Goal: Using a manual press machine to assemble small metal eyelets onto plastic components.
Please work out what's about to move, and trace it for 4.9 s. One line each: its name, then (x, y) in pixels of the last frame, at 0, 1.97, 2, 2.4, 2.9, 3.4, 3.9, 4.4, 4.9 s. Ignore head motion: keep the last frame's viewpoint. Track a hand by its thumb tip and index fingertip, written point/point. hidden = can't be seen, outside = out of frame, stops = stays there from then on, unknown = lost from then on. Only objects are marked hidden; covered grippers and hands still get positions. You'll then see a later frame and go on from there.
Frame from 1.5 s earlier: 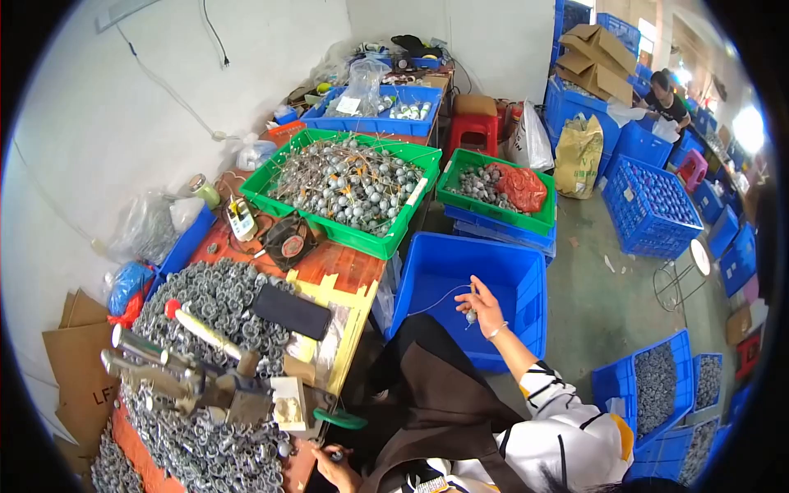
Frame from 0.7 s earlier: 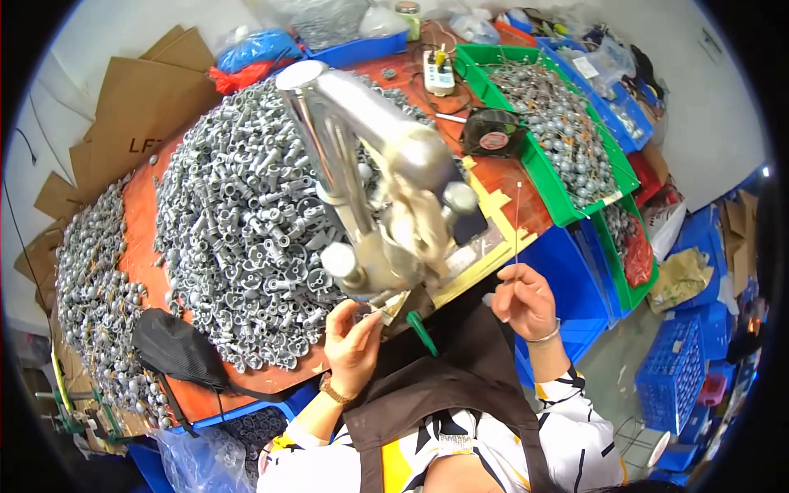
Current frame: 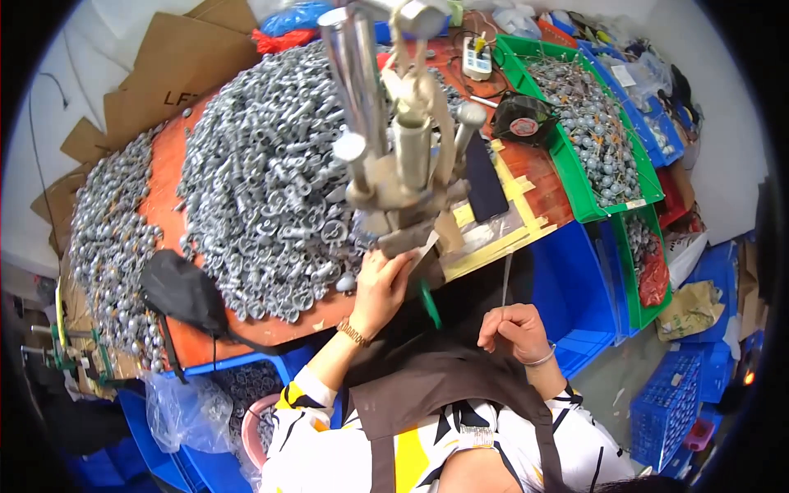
press lever with red knob: (395, 100) (395, 100) (395, 100) (395, 100) (395, 100) (395, 100) (395, 100) (507, 157) (536, 268)
gray ball with wire: (499, 323) (390, 310) (394, 319) (410, 289) (404, 275) hidden hidden hidden hidden
gray plastic tube: hidden (380, 298) (386, 308) (397, 295) (385, 267) (382, 266) (382, 263) stops
left hand: (406, 267)/(411, 255) (379, 314)/(376, 306) (379, 317)/(376, 310) (383, 313)/(372, 290) (385, 274)/(378, 264) (385, 274)/(375, 265) (382, 279)/(383, 263) (388, 273)/(392, 263) (393, 270)/(396, 263)
right hand: (498, 325)/(487, 334) (394, 290)/(382, 300) (394, 289)/(381, 298) (398, 295)/(399, 289) (402, 275)/(407, 273) (450, 235)/(453, 226) (434, 34)/(414, 36) (531, 109)/(549, 45) (582, 376)/(580, 317)

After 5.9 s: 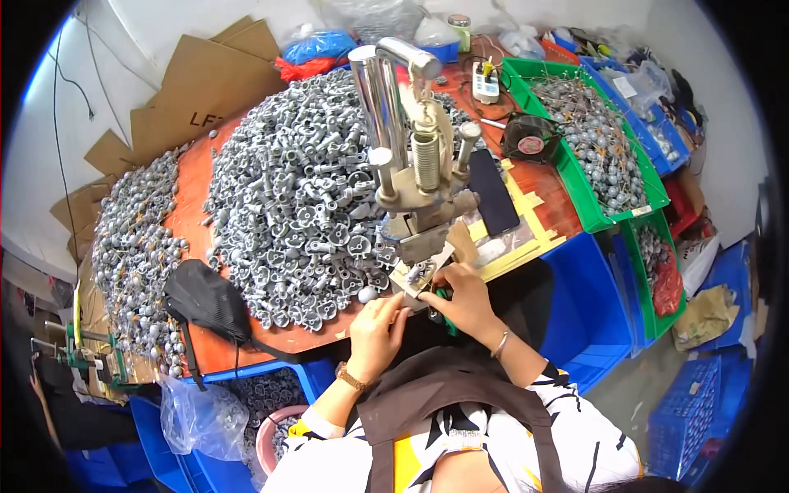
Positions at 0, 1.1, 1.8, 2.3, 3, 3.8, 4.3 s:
gray ball with wire: hidden hidden (619, 140) hidden hidden (502, 345) (448, 304)
gray plastic housing: hidden (340, 259) (401, 265) (404, 267) (414, 264) (419, 271) (419, 271)
gray plastic tube: hidden hidden hidden hidden hidden (313, 224) (391, 282)
left hand: (405, 310)/(402, 297) (348, 269)/(346, 256) (412, 279)/(413, 266) (412, 283)/(417, 268) (416, 280)/(422, 265) (331, 226)/(318, 218) (390, 289)/(393, 275)
right hand: (429, 294)/(441, 281) (620, 264)/(618, 263) (625, 117)/(622, 121) (540, 126)/(549, 121) (542, 134)/(541, 122) (502, 321)/(491, 322) (450, 308)/(451, 305)

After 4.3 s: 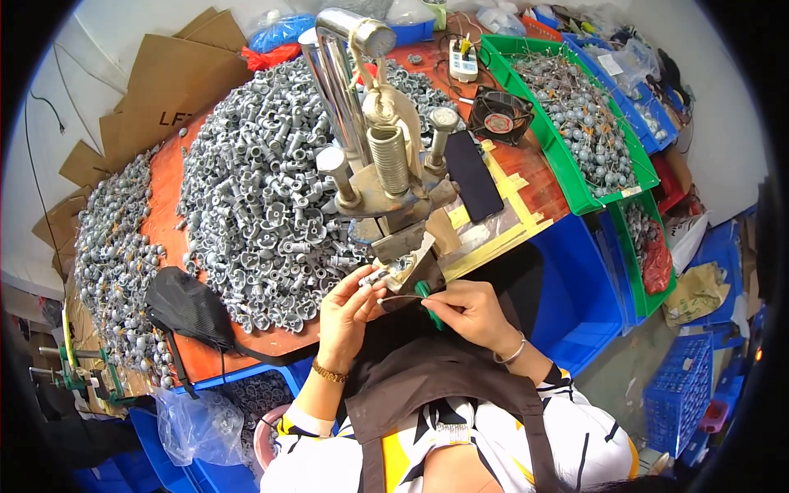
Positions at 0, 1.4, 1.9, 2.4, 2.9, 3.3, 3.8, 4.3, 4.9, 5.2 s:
press lever with red knob: hidden hidden hidden (389, 103) (484, 280) (442, 195) (393, 113) stops
gray ball with wire: (432, 299) (414, 284) (406, 275) (410, 275) (414, 275) (418, 275) (538, 308) hidden hidden hidden
gray ball with wire: hidden hidden hidden hidden hidden hidden hidden hidden (618, 132) (587, 175)
gray plastic housing: (399, 265) (399, 265) hidden hidden hidden (401, 265) (548, 267) hidden hidden hidden
gray plastic housing: hidden hidden hidden hidden hidden hidden hidden (338, 258) (381, 257) (392, 260)
gray plastic tube: (371, 279) (409, 285) (390, 269) (384, 269) (386, 268) (392, 271) (542, 278) hidden hidden hidden
left hand: (371, 286)/(373, 271) (347, 288)/(321, 265) (393, 279)/(385, 264) (395, 274)/(389, 264) (397, 276)/(389, 266) (379, 313)/(376, 306) (350, 270)/(348, 266) (351, 263)/(347, 256) (388, 276)/(391, 262) (400, 271)/(400, 258)
right hand: (434, 304)/(435, 301) (425, 276)/(423, 272) (408, 274)/(415, 270) (438, 108)/(419, 101) (470, 330)/(491, 317) (417, 284)/(423, 264) (557, 286)/(560, 285) (613, 209)/(613, 207) (624, 109)/(623, 115) (668, 125)/(660, 109)

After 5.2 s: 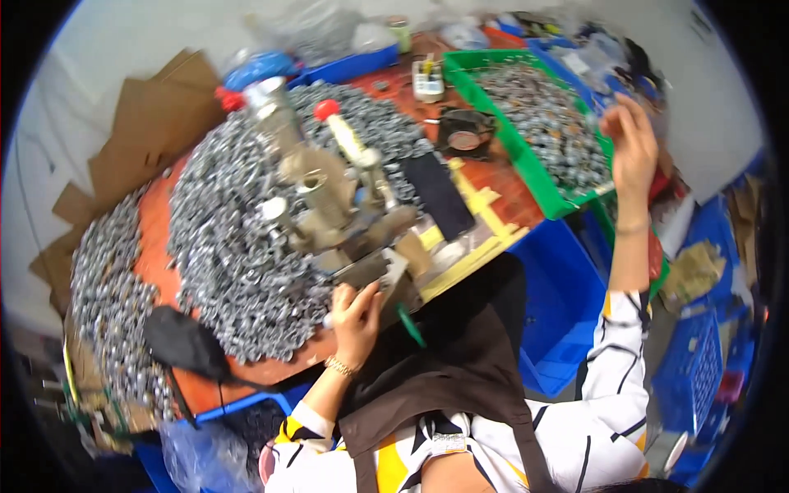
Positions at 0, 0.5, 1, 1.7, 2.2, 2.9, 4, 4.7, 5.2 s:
gray ball with wire: (552, 177) (442, 312) (441, 310) (422, 312) (410, 315) (393, 315) (428, 326) (387, 301) (410, 318)
gray plastic tube: hidden hidden hidden (307, 288) (322, 303) (380, 314) (398, 300) (366, 296) (362, 295)
left hand: (377, 297)/(375, 285) (377, 295)/(373, 284) (381, 293)/(370, 280) (323, 299)/(323, 286) (330, 305)/(329, 293) (369, 320)/(373, 310) (310, 333)/(289, 307) (370, 302)/(361, 293) (375, 300)/(367, 290)
right hand: (625, 113)/(614, 98) (472, 289)/(464, 292) (473, 295)/(465, 295) (419, 311)/(422, 310) (400, 309)/(409, 311) (388, 323)/(396, 323) (406, 292)/(402, 292) (382, 305)/(379, 280) (378, 135)/(368, 116)

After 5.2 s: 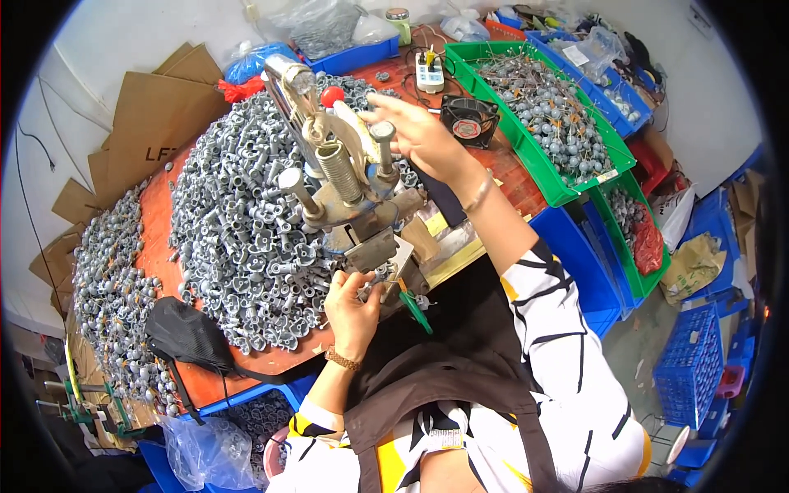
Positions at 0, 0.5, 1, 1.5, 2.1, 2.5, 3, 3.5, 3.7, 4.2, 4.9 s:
press lever with red knob: (355, 127) (457, 270) (365, 138) stops
gray ball with wire: (420, 302) (420, 302) (409, 286) (562, 293) hidden hidden hidden hidden hidden hidden hidden
gray ball with wire: hidden hidden hidden hidden (579, 132) (599, 85) (566, 183) (478, 333) (478, 294) (400, 307) (400, 313)
gray plastic housing: (383, 270) (387, 273) (390, 275) (573, 278) hidden hidden hidden hidden hidden hidden hidden
gray plastic housing: hidden hidden hidden hidden (354, 291) (372, 276) (367, 278) (379, 276) stops
gray plastic tube: hidden hidden hidden hidden hidden hidden hidden hidden (296, 249) (355, 293) (384, 307)
left hand: (382, 286)/(375, 275) (383, 293)/(371, 280) (309, 276)/(301, 263) (313, 275)/(302, 263) (346, 306)/(339, 282) (368, 297)/(356, 277) (391, 282)/(368, 273) (322, 260)/(313, 243) (320, 253)/(313, 238) (339, 289)/(352, 272) (395, 311)/(394, 289)
right hand: (390, 117)/(378, 100) (457, 319)/(473, 294) (408, 287)/(410, 280) (584, 253)/(584, 250) (591, 127)/(591, 134) (626, 58)/(615, 57) (659, 114)/(660, 98) (488, 304)/(487, 307) (476, 295)/(476, 293) (393, 306)/(405, 309) (395, 310)/(399, 311)

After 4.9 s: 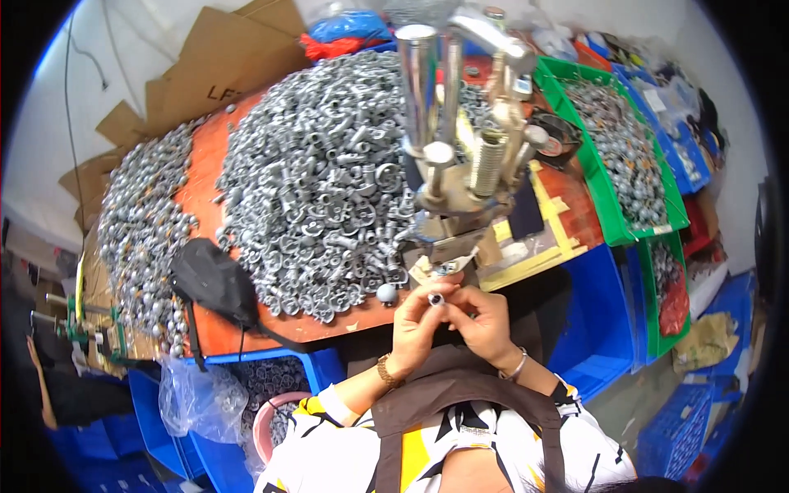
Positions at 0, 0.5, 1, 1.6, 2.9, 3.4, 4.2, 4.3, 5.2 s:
gray ball with wire: (446, 308) (477, 339) (451, 286) (465, 288) (512, 305) (576, 326) hidden hidden hidden
gray ball with wire: hidden hidden hidden hidden hidden hidden (636, 144) (636, 146) (684, 139)
gray plastic housing: (446, 267) (446, 267) (446, 267) (446, 267) (498, 276) (585, 315) hidden hidden hidden
gray plastic housing: hidden hidden hidden hidden hidden hidden (419, 269) (416, 266) (436, 261)
gray plastic tube: (435, 299) (466, 305) (442, 287) (419, 275) (503, 286) hidden hidden hidden hidden
left hand: (445, 306)/(450, 283) (436, 318)/(449, 311) (440, 304)/(435, 286) (430, 280)/(426, 268) (362, 250)/(355, 235) (334, 229)/(333, 212) (420, 288)/(426, 281) (422, 283)/(428, 274) (432, 275)/(435, 264)
right hand: (445, 305)/(447, 306) (474, 294)/(471, 297) (444, 291)/(447, 281) (484, 236)/(485, 238) (519, 277)/(524, 278) (613, 301)/(614, 302) (635, 146)/(637, 149) (637, 148)/(637, 152) (707, 123)/(697, 113)

